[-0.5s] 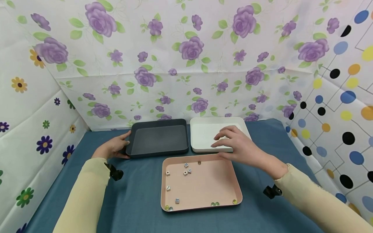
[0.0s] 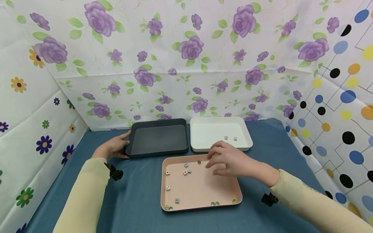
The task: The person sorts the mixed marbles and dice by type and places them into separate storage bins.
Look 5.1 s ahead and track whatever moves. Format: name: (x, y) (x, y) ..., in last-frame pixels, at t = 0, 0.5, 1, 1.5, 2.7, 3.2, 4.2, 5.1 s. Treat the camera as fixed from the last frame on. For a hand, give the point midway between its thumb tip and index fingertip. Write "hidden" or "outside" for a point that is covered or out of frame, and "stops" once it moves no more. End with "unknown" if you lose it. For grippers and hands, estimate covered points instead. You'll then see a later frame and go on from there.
green glass marble: (213, 203) (213, 203) (213, 203) (212, 203) hidden (208, 187) (206, 157) (202, 132)
right hand: (207, 170) (206, 189) (206, 198) (206, 201) (209, 197) (207, 184) (205, 156) (200, 131)

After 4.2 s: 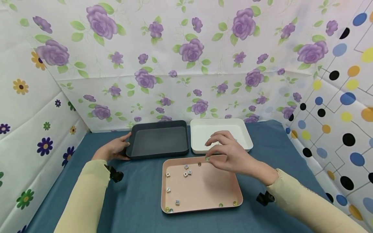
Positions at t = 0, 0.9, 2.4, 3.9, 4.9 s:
green glass marble: (207, 159) (202, 133) (184, 130) hidden hidden
right hand: (206, 158) (200, 133) (183, 130) (182, 139) (194, 133)

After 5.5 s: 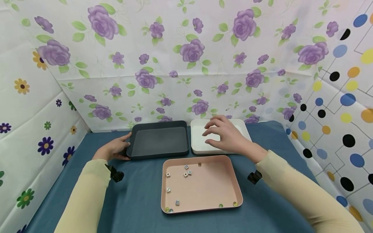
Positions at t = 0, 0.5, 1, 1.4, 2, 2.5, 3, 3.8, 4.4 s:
green glass marble: (221, 206) (221, 206) (221, 206) (221, 206) (221, 206) (221, 206) (221, 205) (219, 200) (214, 181)
right hand: (203, 139) (207, 152) (209, 163) (212, 177) (214, 195) (213, 199) (215, 201) (214, 197) (211, 177)

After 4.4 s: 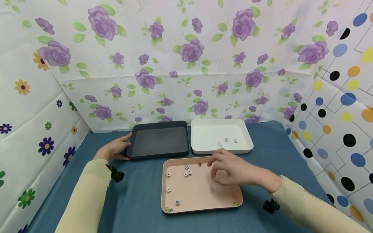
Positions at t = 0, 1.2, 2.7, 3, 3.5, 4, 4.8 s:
green glass marble: (213, 181) (211, 131) (188, 127) (184, 132) (183, 135) (186, 145) hidden
right hand: (211, 177) (210, 131) (186, 127) (183, 132) (182, 134) (184, 133) (189, 130)

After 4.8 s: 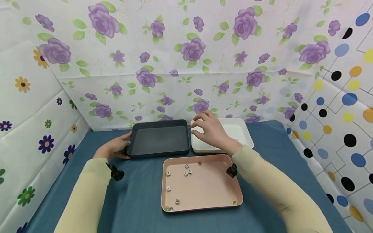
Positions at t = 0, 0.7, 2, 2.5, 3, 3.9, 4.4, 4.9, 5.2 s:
right hand: (190, 129) (197, 133) (219, 149) (222, 158) (225, 173) (229, 194) (230, 195) (231, 196) (228, 191)

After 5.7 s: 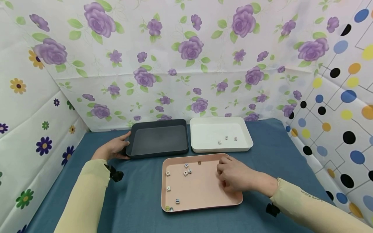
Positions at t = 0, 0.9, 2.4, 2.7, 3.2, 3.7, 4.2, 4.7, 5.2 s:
yellow glass marble: hidden (218, 164) (200, 121) (195, 120) (189, 120) (185, 124) (184, 130) (183, 135) (185, 144)
right hand: (222, 182) (215, 162) (199, 123) (193, 121) (187, 120) (183, 125) (182, 131) (183, 135) (183, 134)

